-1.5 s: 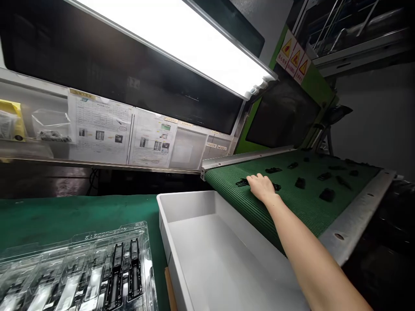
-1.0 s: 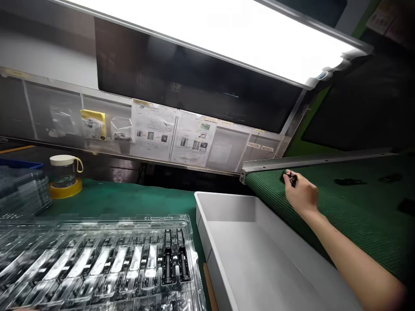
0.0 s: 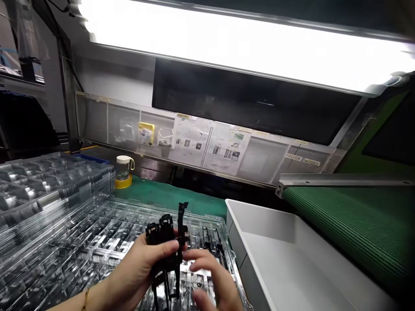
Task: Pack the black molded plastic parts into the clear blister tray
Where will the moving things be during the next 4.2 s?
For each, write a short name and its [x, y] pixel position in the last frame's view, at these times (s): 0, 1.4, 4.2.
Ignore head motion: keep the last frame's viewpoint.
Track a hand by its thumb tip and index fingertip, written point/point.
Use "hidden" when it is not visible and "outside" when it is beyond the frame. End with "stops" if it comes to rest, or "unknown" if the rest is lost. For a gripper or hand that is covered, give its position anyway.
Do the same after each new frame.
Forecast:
small bunch of black plastic parts: [167, 244] [190, 236] hidden
left hand: [179, 241]/[184, 233] [189, 238]/[201, 245] unknown
right hand: [194, 288]/[187, 262] [227, 254]/[221, 238] unknown

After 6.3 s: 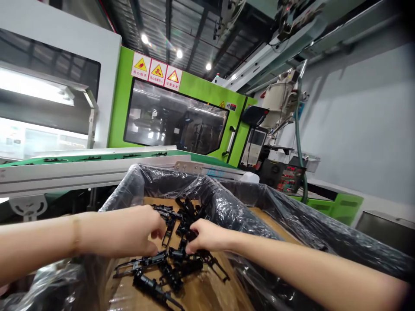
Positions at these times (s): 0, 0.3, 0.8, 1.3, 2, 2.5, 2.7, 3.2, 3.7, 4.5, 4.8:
large bunch of black plastic parts: [174, 266] [171, 265] [182, 279] [202, 290] [164, 276] [177, 194] [185, 196] [181, 187] [164, 161] [171, 159] [173, 159]
long black plastic part: [156, 291] [156, 291] [156, 291] [156, 291] [156, 291] [156, 291] [156, 291] [156, 291] [150, 270] hidden hidden
left hand: [156, 243]/[161, 244] [160, 269]/[160, 255] [169, 303]/[175, 281] [192, 293]/[196, 283] [166, 273]/[168, 274] [185, 200]/[183, 200] [188, 186]/[187, 191] [193, 191]/[191, 185] [184, 166]/[175, 155] [187, 173]/[175, 154] [188, 174]/[176, 154]
right hand: [187, 249]/[188, 242] [176, 267]/[177, 252] [188, 235]/[193, 240] [190, 219]/[192, 223] [190, 267]/[187, 269] [196, 197]/[196, 199] [193, 190]/[190, 190] [205, 176]/[192, 181] [161, 288]/[158, 271] [162, 218]/[164, 215] [158, 217]/[159, 217]

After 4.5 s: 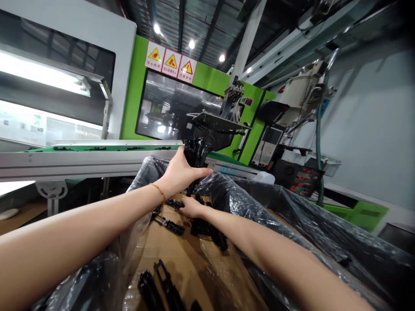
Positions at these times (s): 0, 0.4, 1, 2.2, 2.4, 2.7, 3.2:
right hand: [177, 214]/[178, 211] [175, 213]/[175, 213] [218, 237]/[215, 237] [212, 254]/[197, 251] outside outside unknown

